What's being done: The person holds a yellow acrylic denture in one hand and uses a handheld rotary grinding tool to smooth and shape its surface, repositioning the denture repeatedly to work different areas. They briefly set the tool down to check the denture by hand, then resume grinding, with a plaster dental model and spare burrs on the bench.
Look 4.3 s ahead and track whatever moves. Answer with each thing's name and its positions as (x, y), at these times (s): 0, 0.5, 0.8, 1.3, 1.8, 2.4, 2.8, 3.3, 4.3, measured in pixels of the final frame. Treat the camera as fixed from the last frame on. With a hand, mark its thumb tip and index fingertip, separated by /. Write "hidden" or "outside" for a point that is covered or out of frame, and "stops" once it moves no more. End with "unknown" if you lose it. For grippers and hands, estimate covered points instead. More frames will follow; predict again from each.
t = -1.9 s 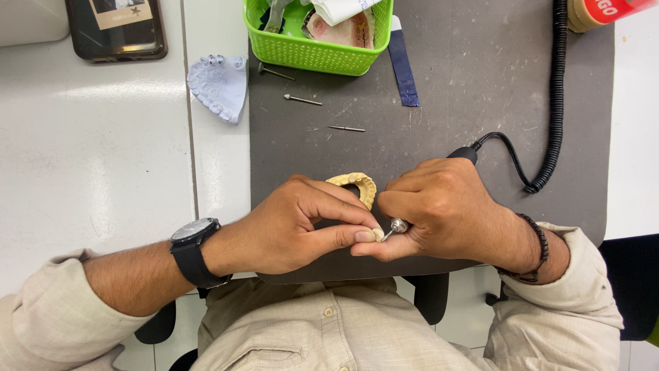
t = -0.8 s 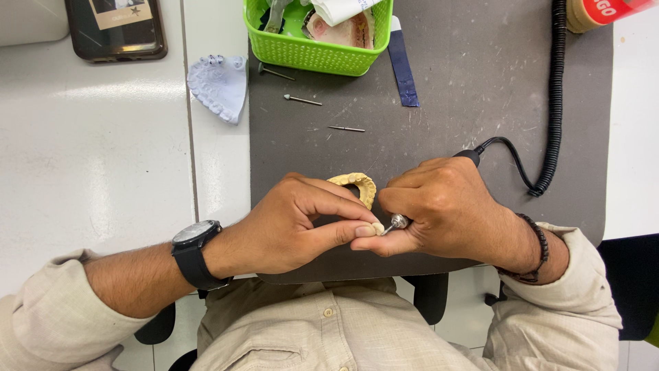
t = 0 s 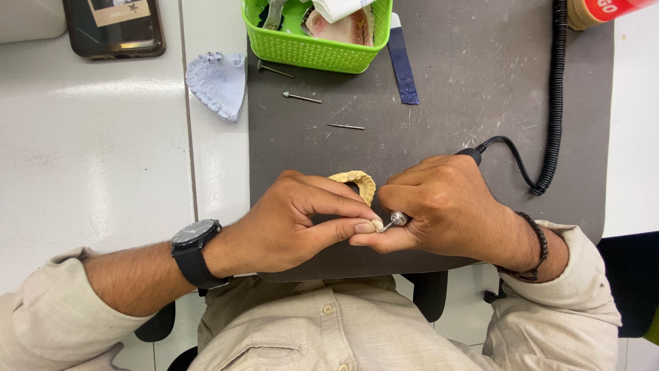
black handheld rotary grinder: (432, 185) (432, 185) (433, 186) (432, 184) (432, 185) (445, 177) (442, 127) (452, 120) (452, 120)
larger ivory tooth crown: (377, 225) (378, 228) (377, 227) (378, 226) (377, 225) (368, 198) (340, 162) hidden hidden
left hand: (359, 229)/(372, 223) (360, 231)/(375, 224) (361, 231)/(373, 224) (361, 231)/(374, 226) (360, 229)/(372, 224) (355, 207)/(360, 198) (337, 171)/(331, 166) (348, 171)/(349, 110) (336, 195)/(324, 181)
right hand: (356, 246)/(407, 216) (357, 249)/(407, 217) (357, 247)/(405, 215) (356, 248)/(407, 215) (357, 248)/(404, 214) (375, 219)/(418, 190) (403, 126)/(410, 102) (353, 178)/(362, 156) (350, 187)/(349, 176)

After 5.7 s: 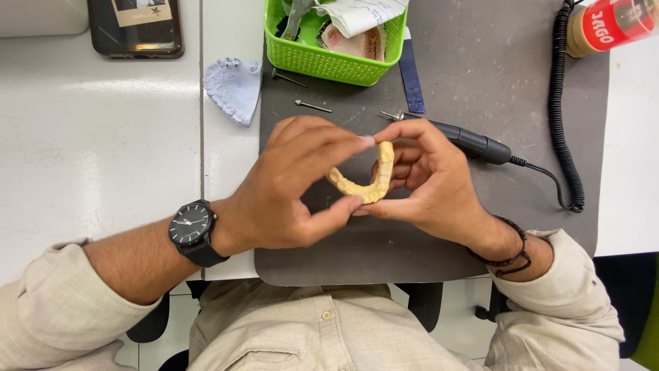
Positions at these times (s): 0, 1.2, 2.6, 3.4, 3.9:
yellow horseshoe-shaped denture model: (371, 192) (374, 176) (374, 178) (371, 170) (375, 179)
larger ivory tooth crown: hidden (385, 172) (383, 175) (384, 154) hidden
left hand: (354, 203)/(367, 144) (345, 182)/(372, 147) (342, 182)/(367, 150) (343, 186)/(359, 164) (344, 195)/(364, 186)
right hand: (365, 207)/(377, 139) (379, 196)/(386, 152) (375, 198)/(387, 157) (383, 180)/(383, 130) (387, 194)/(375, 132)

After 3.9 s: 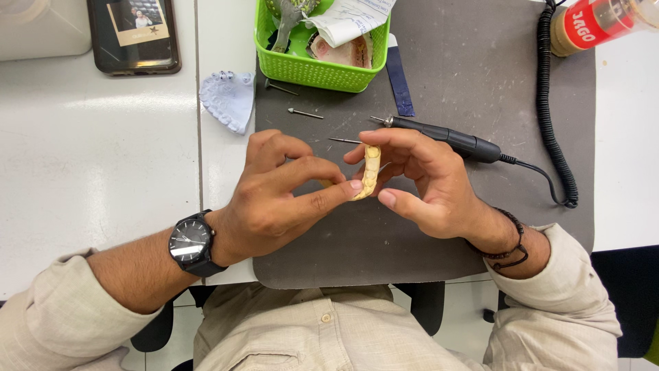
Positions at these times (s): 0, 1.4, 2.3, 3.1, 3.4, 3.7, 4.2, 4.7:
left hand: (338, 198)/(355, 188) (337, 193)/(356, 166) (340, 190)/(344, 157) (340, 190)/(344, 156) (342, 189)/(345, 155) (337, 184)/(344, 154) stops
right hand: (380, 195)/(365, 136) (390, 189)/(385, 147) (371, 201)/(372, 158) (381, 185)/(382, 145) (384, 183)/(384, 143) (383, 183)/(383, 143) (382, 178)/(379, 140) (379, 179)/(376, 139)

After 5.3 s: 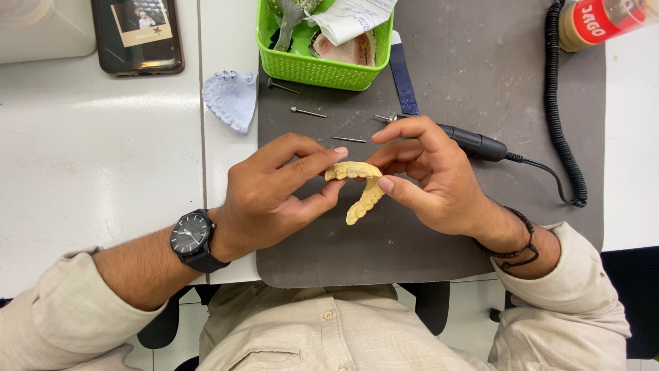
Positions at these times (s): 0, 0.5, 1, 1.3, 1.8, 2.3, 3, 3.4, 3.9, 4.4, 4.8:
black handheld rotary grinder: (451, 137) (451, 137) (451, 137) (451, 137) (451, 137) (451, 137) (431, 209) (422, 243) (422, 204) (437, 203) (439, 204)
yellow horseshoe-shaped denture model: (371, 176) (372, 177) (373, 176) (371, 177) (365, 186) (363, 194) (325, 238) stops
larger ivory tooth crown: hidden hidden hidden hidden hidden (349, 180) (356, 182) (339, 167) (320, 113) (336, 159) (322, 164)
pale blue plaster dental model: (231, 99) (231, 99) (231, 99) (231, 99) (231, 99) (231, 99) (231, 99) (231, 99) (231, 99) (230, 87) (220, 89)
left hand: (337, 182)/(343, 152) (338, 182)/(345, 138) (342, 185)/(347, 155) (342, 186)/(347, 159) (341, 189)/(344, 172) (345, 190)/(345, 174) (353, 191)/(355, 183) (340, 174)/(339, 165) (321, 127)/(315, 116) (336, 166)/(331, 160) (272, 224)/(261, 196)
right hand: (382, 179)/(380, 139) (384, 181)/(385, 138) (386, 180)/(386, 138) (384, 188)/(387, 140) (368, 187)/(365, 163) (365, 190)/(358, 180) (366, 187)/(363, 179) (372, 250)/(401, 204) (376, 223)/(390, 197) (389, 221)/(404, 193) (389, 221)/(402, 193)

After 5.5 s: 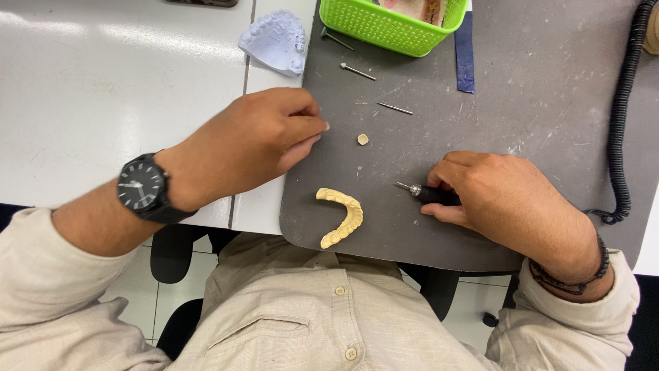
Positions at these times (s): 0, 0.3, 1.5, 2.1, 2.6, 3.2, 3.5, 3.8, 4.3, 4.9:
black handheld rotary grinder: (472, 202) (471, 203) (506, 116) (467, 190) (465, 194) (460, 194) (467, 186) (460, 184) (475, 169) (464, 170)
yellow horseshoe-shaped denture model: (352, 212) (353, 215) (354, 77) (354, 77) (354, 77) (354, 77) (354, 77) (354, 77) (358, 89) (399, 173)
larger ivory tooth crown: (362, 139) (362, 139) hidden (403, 171) (401, 170) (397, 175) (399, 163) (397, 162) (361, 98) (383, 145)
left hand: (314, 148)/(323, 129) (335, 221)/(345, 195) (380, 146)/(389, 127) (386, 176)/(397, 166) (389, 178)/(403, 164) (387, 186)/(391, 182) (389, 174)/(396, 171) (388, 176)/(391, 164) (358, 107)/(350, 105) (375, 161)/(375, 149)
right hand: (422, 212)/(437, 185) (422, 216)/(437, 188) (472, 113)/(478, 123) (405, 182)/(414, 165) (408, 181)/(410, 164) (410, 181)/(404, 162) (410, 168)/(417, 152) (406, 171)/(416, 152) (417, 153)/(435, 147) (417, 159)/(429, 142)

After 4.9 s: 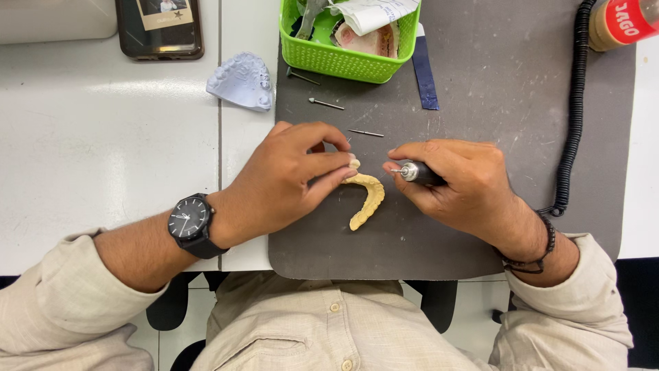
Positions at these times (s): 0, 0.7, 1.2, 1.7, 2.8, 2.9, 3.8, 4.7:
black handheld rotary grinder: (435, 177) (430, 182) (418, 193) (423, 188) (417, 189) (417, 189) (441, 198) (437, 184)
larger ivory tooth crown: (354, 164) (359, 173) hidden hidden hidden hidden (372, 196) (381, 215)
left hand: (350, 179)/(349, 167) (353, 193)/(355, 178) (348, 197)/(349, 180) (350, 194)/(352, 178) (354, 195)/(352, 181) (352, 196)/(350, 181) (366, 204)/(370, 192) (375, 228)/(373, 227)
right hand: (390, 173)/(398, 156) (383, 179)/(391, 162) (372, 200)/(379, 179) (374, 196)/(383, 174) (369, 195)/(379, 176) (367, 194)/(379, 177) (384, 204)/(394, 189) (368, 240)/(416, 202)

